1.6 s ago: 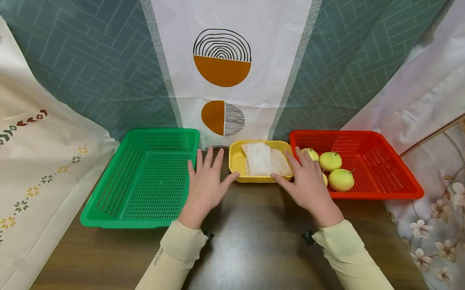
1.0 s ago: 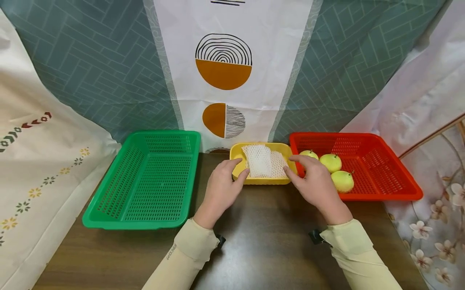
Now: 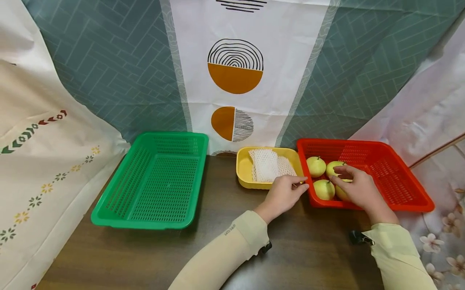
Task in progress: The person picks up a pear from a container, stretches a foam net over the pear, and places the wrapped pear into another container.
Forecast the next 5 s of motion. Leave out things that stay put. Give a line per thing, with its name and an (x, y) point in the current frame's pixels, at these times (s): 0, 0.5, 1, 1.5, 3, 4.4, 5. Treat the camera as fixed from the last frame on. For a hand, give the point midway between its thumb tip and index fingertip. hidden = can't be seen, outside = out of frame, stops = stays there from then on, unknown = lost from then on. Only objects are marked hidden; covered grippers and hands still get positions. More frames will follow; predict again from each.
yellow-green pear: (324, 189) (323, 189) (323, 188) (322, 187) (324, 186) (317, 165) (307, 165)
left hand: (307, 182) (311, 187) (311, 187) (311, 187) (311, 187) (311, 188) (297, 187)
right hand: (331, 172) (324, 177) (320, 183) (318, 187) (322, 185) (318, 164) (308, 164)

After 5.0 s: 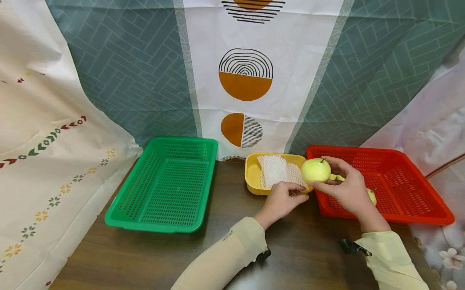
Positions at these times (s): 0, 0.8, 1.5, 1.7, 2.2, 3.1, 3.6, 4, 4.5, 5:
yellow-green pear: (316, 172) (292, 181) (279, 196) (277, 198) (274, 203) (272, 210) stops
left hand: (306, 194) (273, 179) (269, 193) (269, 197) (268, 205) (266, 212) (266, 212) (265, 212) (267, 196) (258, 162)
right hand: (317, 170) (291, 181) (278, 195) (276, 198) (273, 204) (271, 210) (271, 209) (271, 208) (274, 202) (282, 179)

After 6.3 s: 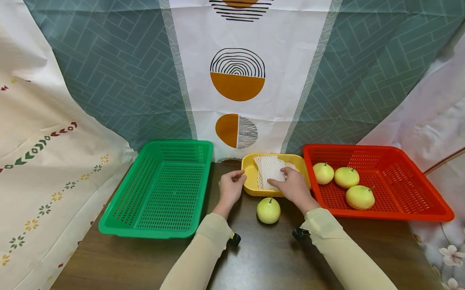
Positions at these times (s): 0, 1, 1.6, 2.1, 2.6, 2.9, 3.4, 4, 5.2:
white foam net sleeve: (272, 172) (275, 172) (277, 167) (274, 162) (268, 162) (266, 162) (262, 162) (261, 160) (264, 163)
left hand: (243, 173) (243, 173) (243, 174) (243, 174) (244, 173) (243, 173) (244, 172) (254, 167) (258, 167)
right hand: (273, 175) (276, 179) (279, 171) (276, 167) (272, 164) (272, 164) (268, 166) (266, 166) (264, 175)

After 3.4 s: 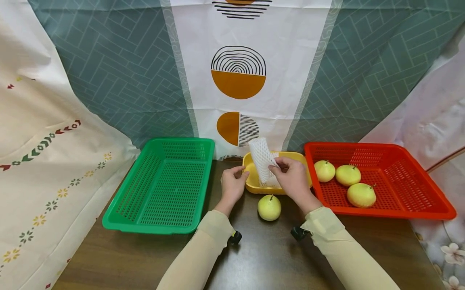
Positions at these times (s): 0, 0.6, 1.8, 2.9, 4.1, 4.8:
white foam net sleeve: (263, 160) (262, 158) (265, 161) (272, 166) (262, 192) (265, 194)
left hand: (244, 169) (254, 165) (258, 164) (260, 164) (260, 168) (261, 175)
right hand: (269, 164) (267, 164) (265, 173) (271, 168) (266, 181) (270, 176)

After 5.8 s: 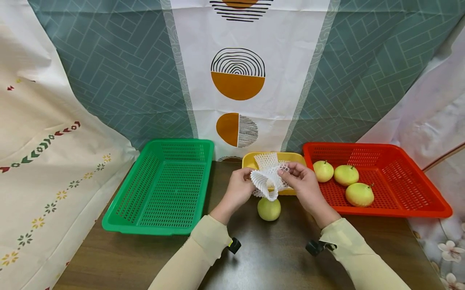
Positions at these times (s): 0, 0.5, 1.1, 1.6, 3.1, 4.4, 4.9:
white foam net sleeve: (267, 182) (272, 195) (272, 201) (271, 203) (269, 200) stops
left hand: (257, 178) (261, 189) (259, 196) (257, 198) (267, 210) stops
right hand: (279, 171) (278, 193) (278, 199) (280, 200) (267, 209) stops

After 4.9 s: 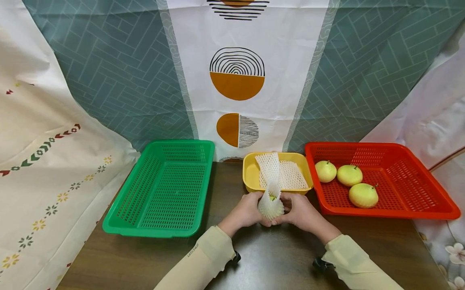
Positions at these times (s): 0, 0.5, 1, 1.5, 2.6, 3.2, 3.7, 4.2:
yellow-green pear: (271, 206) (269, 205) (273, 186) (273, 183) (272, 176) (273, 174) stops
white foam net sleeve: (271, 201) (270, 200) (274, 178) (274, 176) (273, 170) (273, 168) stops
left hand: (269, 213) (268, 208) (266, 182) (267, 181) (265, 177) (263, 173) (265, 175) (267, 176)
right hand: (270, 210) (269, 208) (276, 183) (277, 182) (276, 178) stops

